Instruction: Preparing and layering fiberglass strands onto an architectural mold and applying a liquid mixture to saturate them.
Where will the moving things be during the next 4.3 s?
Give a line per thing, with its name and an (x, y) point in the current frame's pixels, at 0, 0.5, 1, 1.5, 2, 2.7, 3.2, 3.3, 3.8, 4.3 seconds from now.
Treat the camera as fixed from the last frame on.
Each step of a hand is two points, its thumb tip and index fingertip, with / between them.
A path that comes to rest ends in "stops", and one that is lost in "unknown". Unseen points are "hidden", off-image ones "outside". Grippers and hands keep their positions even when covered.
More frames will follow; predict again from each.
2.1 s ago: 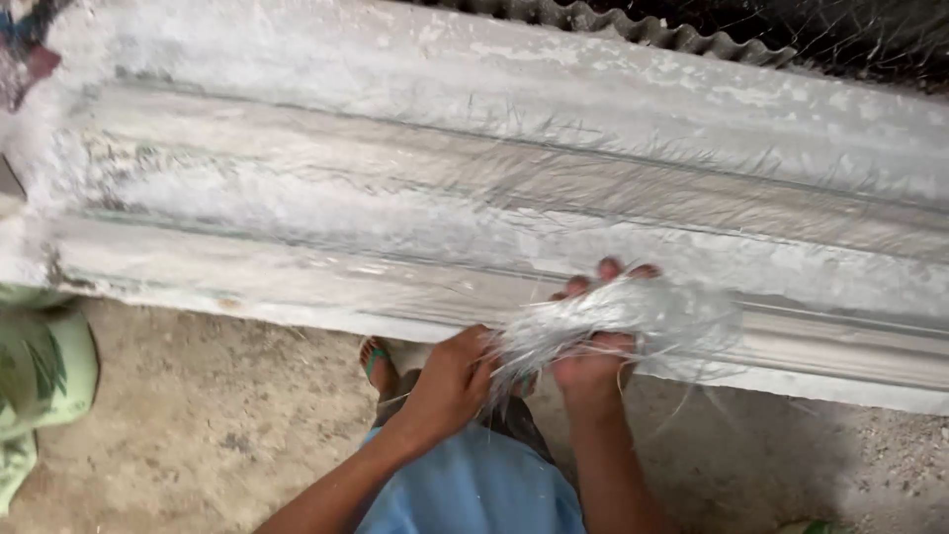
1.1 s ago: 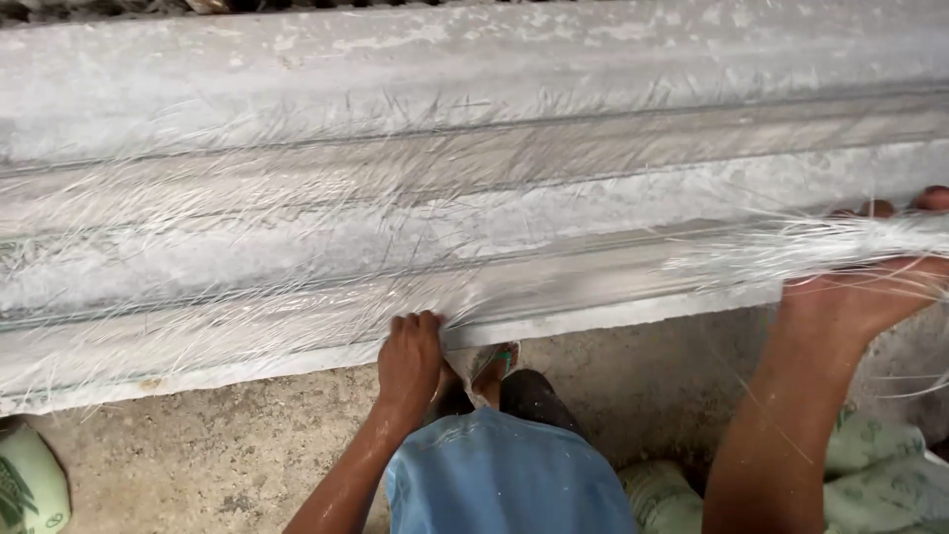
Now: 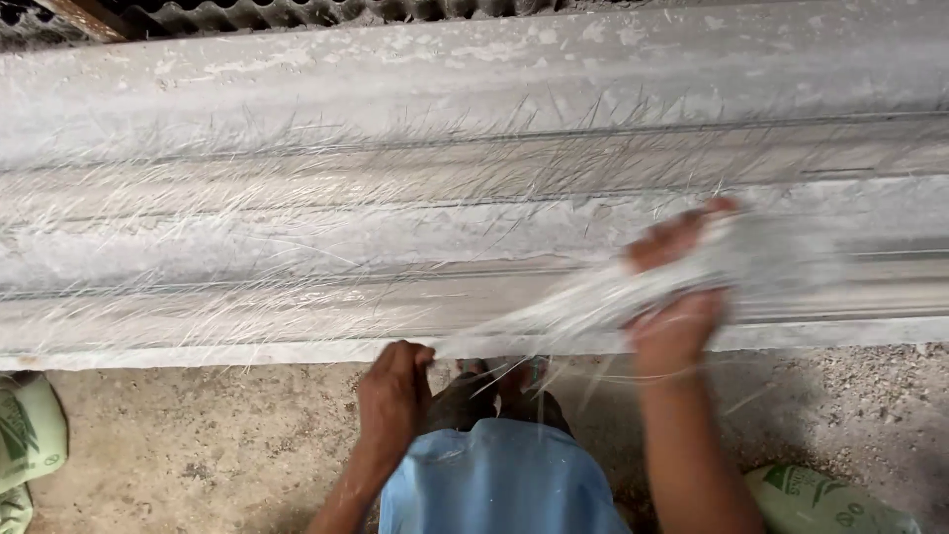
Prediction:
bundle of white fiberglass strands: (682, 274) (640, 338) (709, 348) outside outside outside outside outside outside outside
left hand: (427, 352)/(430, 363) (495, 377)/(516, 386) (559, 373)/(550, 347) (641, 337)/(611, 316) (665, 331)/(640, 344) (774, 356)/(752, 338) outside (919, 323)/(912, 334) outside outside
right hand: (735, 253)/(706, 237) (684, 310)/(663, 284) (751, 356)/(736, 286) outside outside outside outside outside outside outside

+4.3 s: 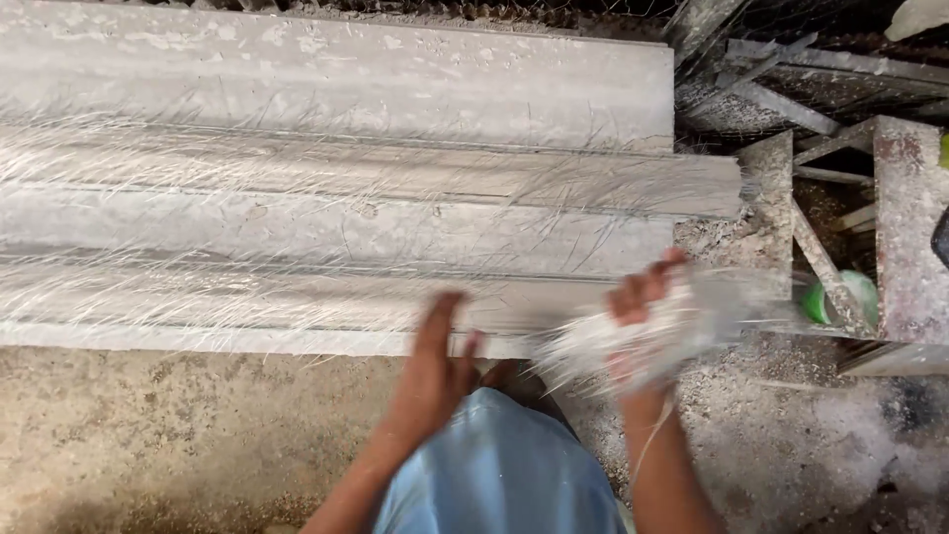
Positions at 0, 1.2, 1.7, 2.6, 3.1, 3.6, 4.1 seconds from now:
bundle of white fiberglass strands: (655, 329) (931, 337) (941, 317) (848, 350) outside outside outside
left hand: (473, 339)/(462, 306) (456, 325)/(457, 315) (571, 316)/(568, 296) (765, 369)/(744, 343) (716, 343)/(683, 308) (740, 323)/(722, 328) (746, 320)/(735, 284)
right hand: (724, 314)/(682, 262) outside outside (919, 342)/(904, 280) outside outside outside

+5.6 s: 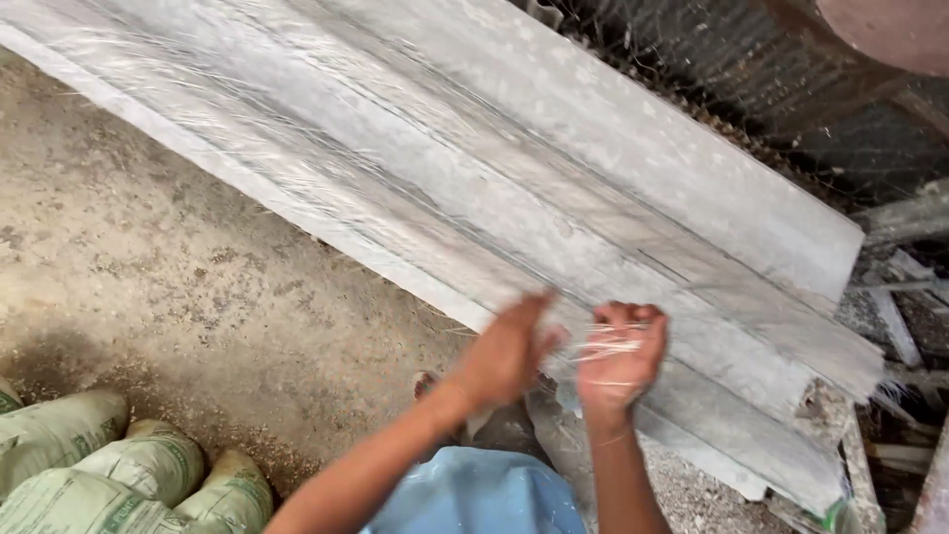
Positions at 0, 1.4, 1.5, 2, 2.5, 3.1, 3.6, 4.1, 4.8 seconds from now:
left hand: (545, 322)/(542, 291) (61, 20)/outside outside outside outside outside outside outside outside
right hand: (671, 320)/(650, 316) outside outside outside outside outside outside outside outside

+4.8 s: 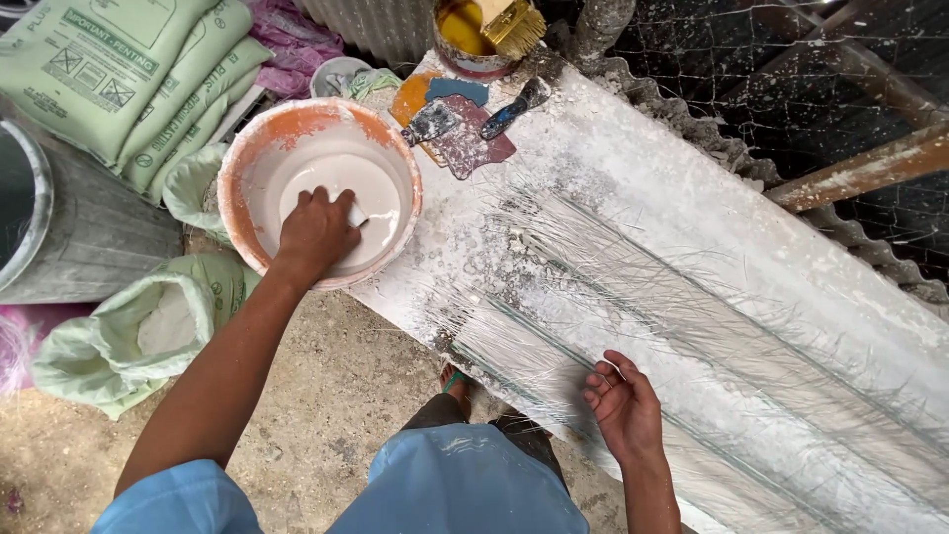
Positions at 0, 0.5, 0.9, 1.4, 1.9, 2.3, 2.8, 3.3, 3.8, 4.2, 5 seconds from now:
small white plastic scoop: (344, 217) (357, 198) (387, 166) (555, 200) (546, 209) (544, 208) (580, 224) (701, 292) (889, 411) outside outside
left hand: (349, 226)/(345, 197) (326, 213)/(335, 191) (357, 182)/(358, 173) (543, 212)/(536, 198) (538, 201)/(531, 186) (537, 202)/(533, 185) (576, 220)/(574, 197) (706, 290)/(708, 268) (899, 419)/(901, 392) outside outside
right hand: (621, 367)/(608, 355) (645, 376)/(633, 365) (695, 408)/(682, 395) (761, 448)/(747, 435) (739, 435)/(728, 423) (736, 447)/(728, 435) (746, 466)/(740, 453) outside outside outside outside

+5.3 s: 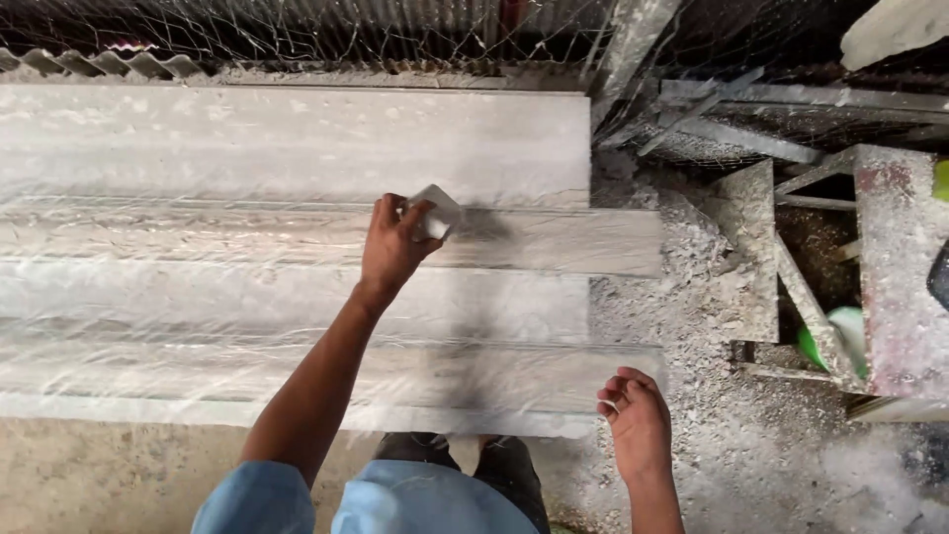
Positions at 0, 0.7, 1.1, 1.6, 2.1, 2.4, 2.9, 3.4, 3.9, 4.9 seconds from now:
small white plastic scoop: (434, 212) (603, 216) (642, 218) (291, 230) outside outside outside outside outside outside
left hand: (438, 239)/(426, 203) (607, 253)/(611, 212) (650, 245)/(639, 205) (320, 260)/(287, 231) outside outside outside outside outside outside
right hand: (627, 388)/(620, 376) (704, 390)/(693, 379) (719, 388)/(708, 375) (547, 343)/(541, 334) (105, 343)/(104, 338) outside outside outside outside outside

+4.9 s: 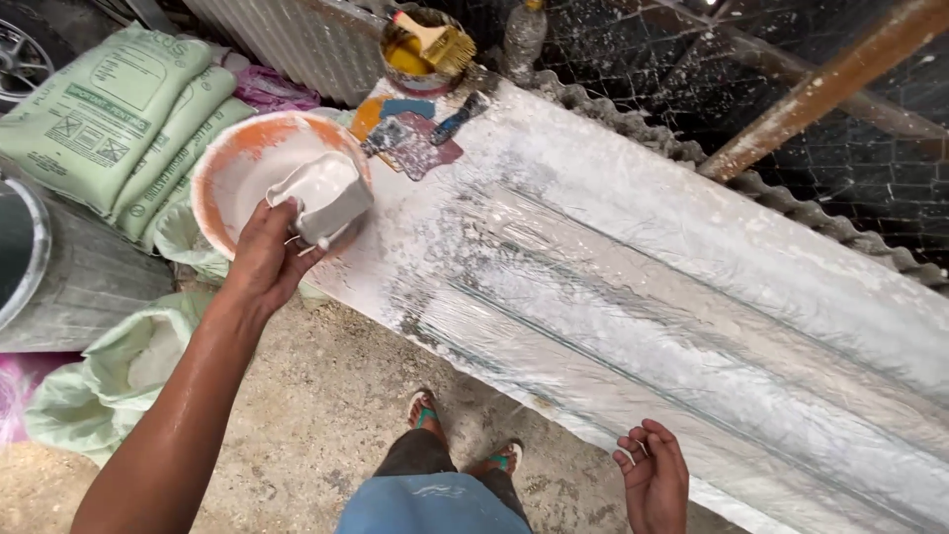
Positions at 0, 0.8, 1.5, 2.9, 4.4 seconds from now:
small white plastic scoop: (322, 199) (430, 298) (504, 332) outside outside
left hand: (298, 199)/(294, 197) (416, 295)/(416, 279) (499, 328)/(497, 304) outside outside
right hand: (651, 434)/(645, 423) (644, 498)/(640, 484) outside outside outside

